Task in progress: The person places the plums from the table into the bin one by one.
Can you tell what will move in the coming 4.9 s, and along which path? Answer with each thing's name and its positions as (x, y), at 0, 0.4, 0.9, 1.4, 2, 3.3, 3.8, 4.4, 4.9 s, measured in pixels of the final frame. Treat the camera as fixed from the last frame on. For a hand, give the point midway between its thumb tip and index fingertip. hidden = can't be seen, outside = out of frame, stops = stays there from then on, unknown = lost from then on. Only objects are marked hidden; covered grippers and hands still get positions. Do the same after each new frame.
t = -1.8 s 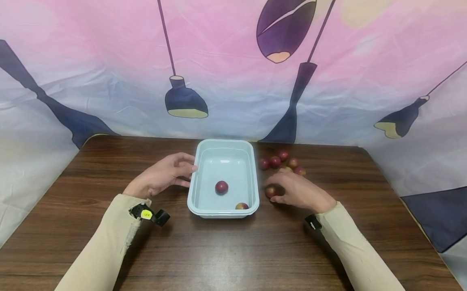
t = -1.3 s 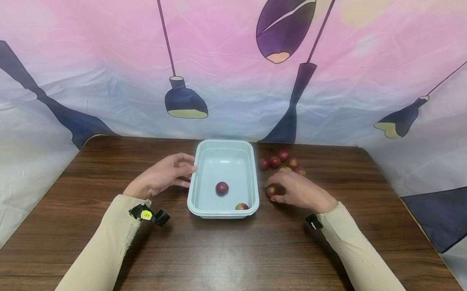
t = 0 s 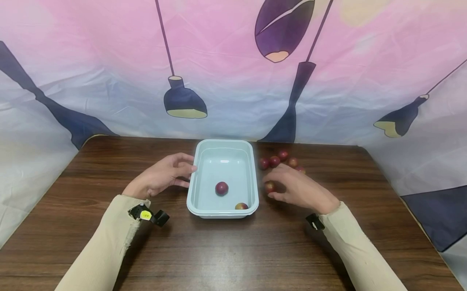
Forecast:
red-yellow plum: (270, 187) (270, 186) (270, 184) (270, 183) (269, 180) (262, 184) (258, 187) (252, 190) (240, 163)
right hand: (262, 192) (261, 191) (260, 188) (259, 186) (258, 184) (251, 187) (247, 191) (243, 194) (246, 190)

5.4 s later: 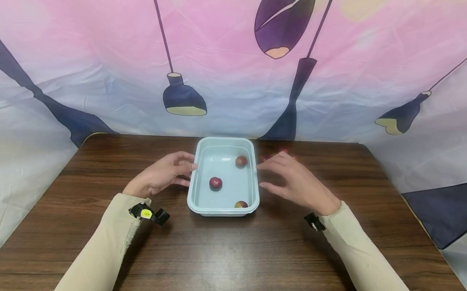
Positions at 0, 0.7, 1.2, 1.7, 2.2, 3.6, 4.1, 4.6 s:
right hand: (254, 177) (260, 172) (264, 169) (268, 167) (270, 166) (279, 169) (281, 172) (281, 173)

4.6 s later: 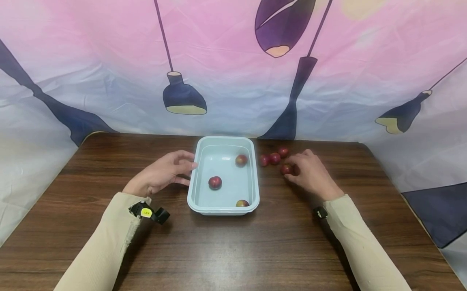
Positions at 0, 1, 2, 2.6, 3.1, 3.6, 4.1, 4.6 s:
right hand: (281, 172) (280, 171) (278, 172) (275, 170) (274, 170) (273, 168) stops

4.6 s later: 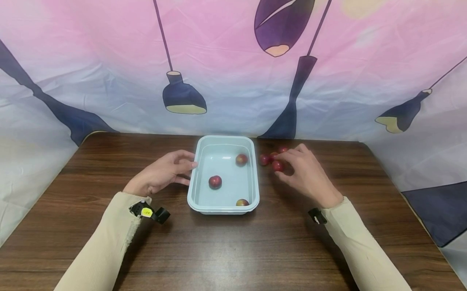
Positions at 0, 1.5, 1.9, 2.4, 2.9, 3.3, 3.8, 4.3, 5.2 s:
red-yellow plum: (277, 166) (275, 167) (274, 166) (273, 167) (273, 167) (271, 168) (269, 169) (266, 171) (256, 179)
right hand: (270, 166) (266, 166) (266, 167) (266, 168) (265, 168) (263, 169) (260, 171) (256, 173) (247, 183)

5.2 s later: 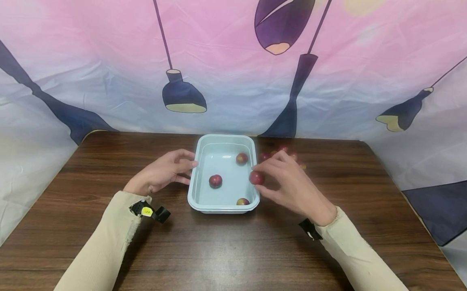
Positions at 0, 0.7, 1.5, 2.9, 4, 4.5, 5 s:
red-yellow plum: (256, 178) (212, 157) stops
right hand: (248, 182) (247, 181) (257, 170) (268, 165) (278, 164) (284, 164) (286, 166)

